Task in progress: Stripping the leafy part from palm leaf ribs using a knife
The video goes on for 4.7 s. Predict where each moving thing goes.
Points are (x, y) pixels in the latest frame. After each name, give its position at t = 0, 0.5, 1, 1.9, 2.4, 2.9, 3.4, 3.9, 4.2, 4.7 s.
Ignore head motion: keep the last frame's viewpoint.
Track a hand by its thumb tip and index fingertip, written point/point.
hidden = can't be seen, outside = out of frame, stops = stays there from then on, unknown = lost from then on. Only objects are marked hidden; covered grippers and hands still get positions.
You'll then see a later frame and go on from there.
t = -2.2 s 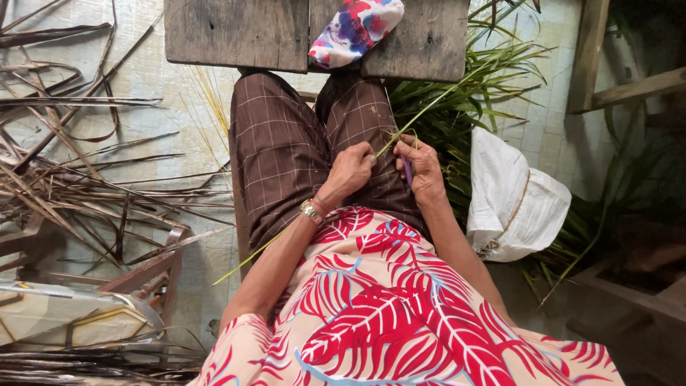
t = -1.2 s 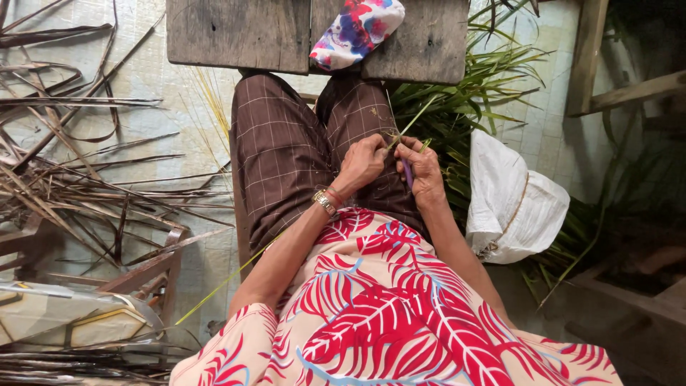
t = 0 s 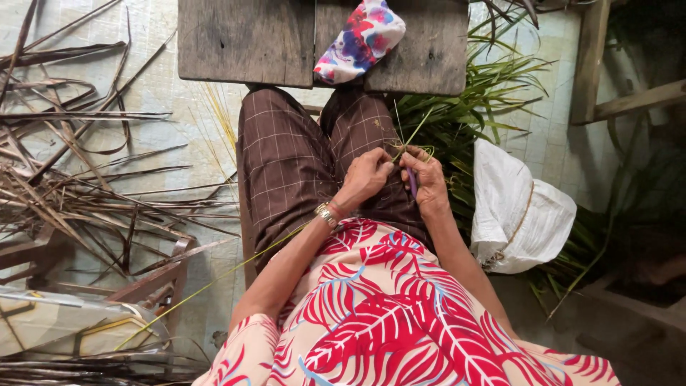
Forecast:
purple-handled knife: (407, 162) (408, 162) (412, 157) (424, 152) (458, 156) (475, 161) (467, 166) (462, 162) (462, 164) (455, 162)
thin yellow-green palm leaf rib: (300, 228) (281, 245) (266, 257) (256, 264) (278, 230) (316, 207) (316, 215) (312, 221) stops
left hand: (392, 164)/(391, 162) (373, 183)/(376, 186) (344, 210)/(349, 216) (345, 218)/(347, 224) (353, 165)/(355, 168) (384, 160)/(383, 163) (387, 165)/(388, 168) (386, 174)/(386, 176) stops
right hand: (403, 154)/(403, 147) (404, 153)/(401, 148) (408, 150)/(404, 146) (422, 145)/(417, 142) (440, 159)/(458, 137) (455, 169)/(477, 140) (457, 164)/(466, 155) (458, 159)/(467, 154) (451, 166)/(459, 155) (453, 162)/(457, 147)

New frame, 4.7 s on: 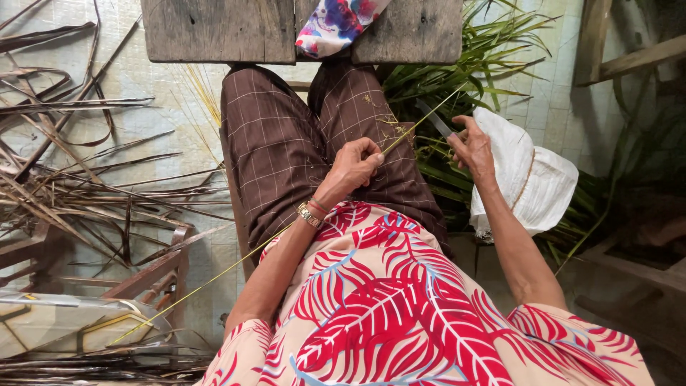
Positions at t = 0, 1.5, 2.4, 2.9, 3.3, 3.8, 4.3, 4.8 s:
purple-handled knife: (451, 137) (499, 115) (492, 123) (521, 100) (576, 85) (407, 141) (395, 139) (398, 138)
thin yellow-green palm leaf rib: (303, 213) (317, 203) (340, 190) (467, 112) (467, 106) (448, 77) stops
left hand: (380, 159)/(381, 161) (387, 145)/(388, 147) (392, 158)/(395, 159) (372, 160)/(371, 160) (348, 157)/(352, 160) (384, 132)/(390, 131) stops
right hand: (449, 138)/(453, 121) (487, 109)/(494, 107) (520, 109)/(478, 97) (504, 84)/(494, 106) (577, 62)/(557, 68) (400, 144)/(399, 129) (393, 142)/(392, 128) (390, 137)/(390, 128)

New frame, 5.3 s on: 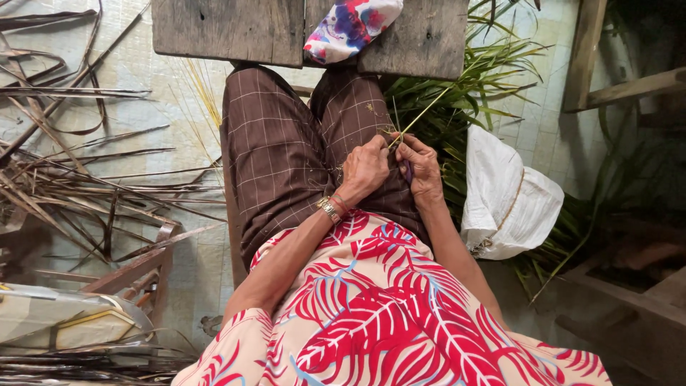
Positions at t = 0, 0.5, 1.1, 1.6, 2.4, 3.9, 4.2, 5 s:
thin yellow-green palm leaf rib: (438, 99) (411, 122) (427, 108) (409, 120) (408, 121) (408, 124) (406, 124) (402, 130)
left hand: (385, 150)/(386, 151) (368, 173)/(368, 174) (387, 149)/(387, 148) (381, 143)/(383, 145) (383, 144)/(387, 150) (365, 152)/(367, 160) (381, 143)/(382, 153) (367, 155)/(370, 164)

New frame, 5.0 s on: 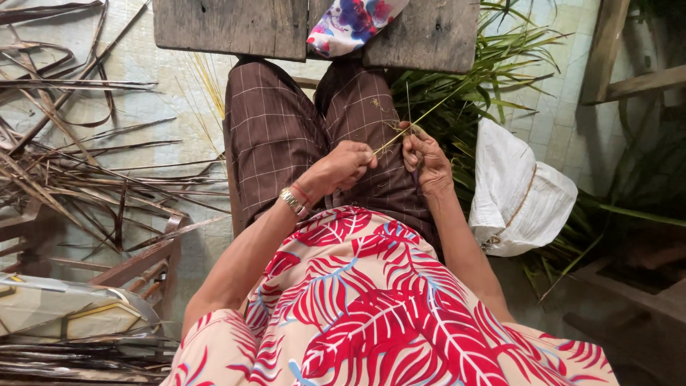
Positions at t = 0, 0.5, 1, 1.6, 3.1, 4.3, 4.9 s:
thin yellow-green palm leaf rib: (407, 129) (395, 138) (398, 134) (369, 162) (332, 194) (314, 221) (292, 241)
left hand: (370, 154)/(373, 164) (348, 175)/(353, 185) (360, 168)/(361, 168) (373, 156)/(373, 158) (362, 170)/(361, 172) (360, 180)/(362, 181) (338, 201)/(340, 203)

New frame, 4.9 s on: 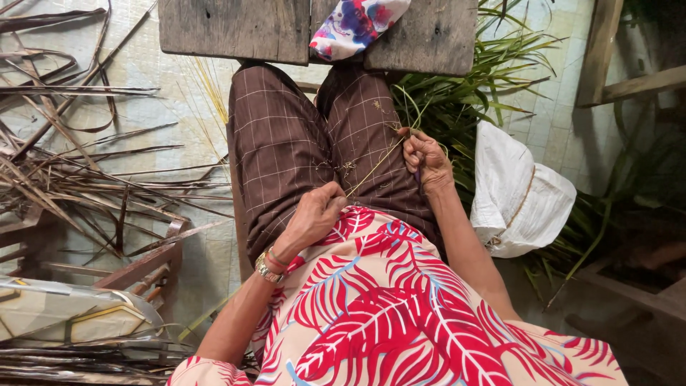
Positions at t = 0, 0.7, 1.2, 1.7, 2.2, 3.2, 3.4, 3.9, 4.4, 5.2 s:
purple-handled knife: (414, 146) (414, 144) (419, 147) (467, 149) (429, 150) (393, 166) (392, 166) (391, 165) (390, 164) (416, 157)
thin yellow-green palm leaf rib: (297, 241) (278, 250) (260, 254) (310, 183) (384, 163) (467, 107) (453, 104) (444, 95) (446, 99) (443, 112)
left hand: (343, 201)/(345, 203) (332, 214)/(335, 216) (309, 213)/(312, 214) (341, 159)/(345, 155) (411, 154)/(414, 149) (376, 158)/(380, 160) (379, 157)/(383, 161) (374, 160)/(377, 161) (375, 158)/(381, 151) (362, 174)/(359, 174)
right hand: (409, 136)/(400, 129) (411, 134)/(401, 129) (414, 135)/(410, 129) (452, 143)/(454, 142) (426, 155)/(424, 136) (392, 171)/(390, 150) (392, 172)/(389, 151) (389, 168)/(385, 149) (389, 167)/(387, 149) (411, 147)/(410, 134)

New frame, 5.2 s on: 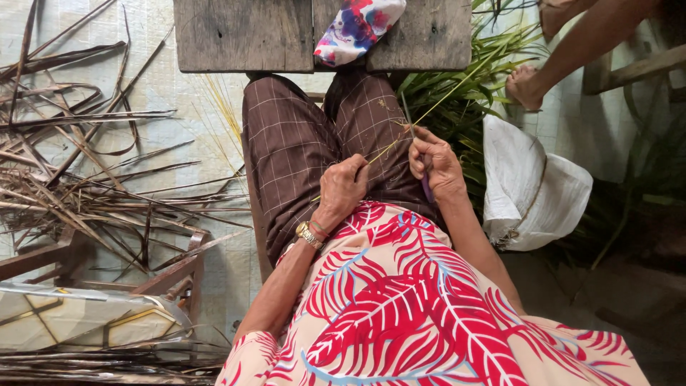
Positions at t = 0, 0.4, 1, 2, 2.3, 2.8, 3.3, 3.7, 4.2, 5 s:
purple-handled knife: (418, 149) (410, 147) (411, 150) (410, 145) (410, 141) (394, 154) (413, 142) (411, 146) (409, 149) (411, 138)
thin yellow-green palm leaf rib: (441, 102) (452, 96) (442, 107) (415, 123) (282, 126) (258, 139) (291, 188) (295, 203) (291, 206) (284, 221)
left hand: (367, 168)/(364, 169) (373, 160)/(372, 159) (377, 156)/(374, 159) (365, 163)/(366, 159) (287, 127)/(291, 122) (324, 123)/(316, 127) (383, 172)/(382, 172) (387, 146)/(390, 144) (377, 155)/(378, 157) (366, 171)/(366, 174)
right hand: (412, 139)/(410, 127) (405, 142)/(404, 130) (402, 141)/(402, 134) (402, 138)/(402, 134) (403, 136)/(401, 133) (390, 157)/(384, 142) (407, 136)/(402, 129) (404, 143)/(403, 133) (402, 142)/(399, 133) (406, 131)/(403, 124)

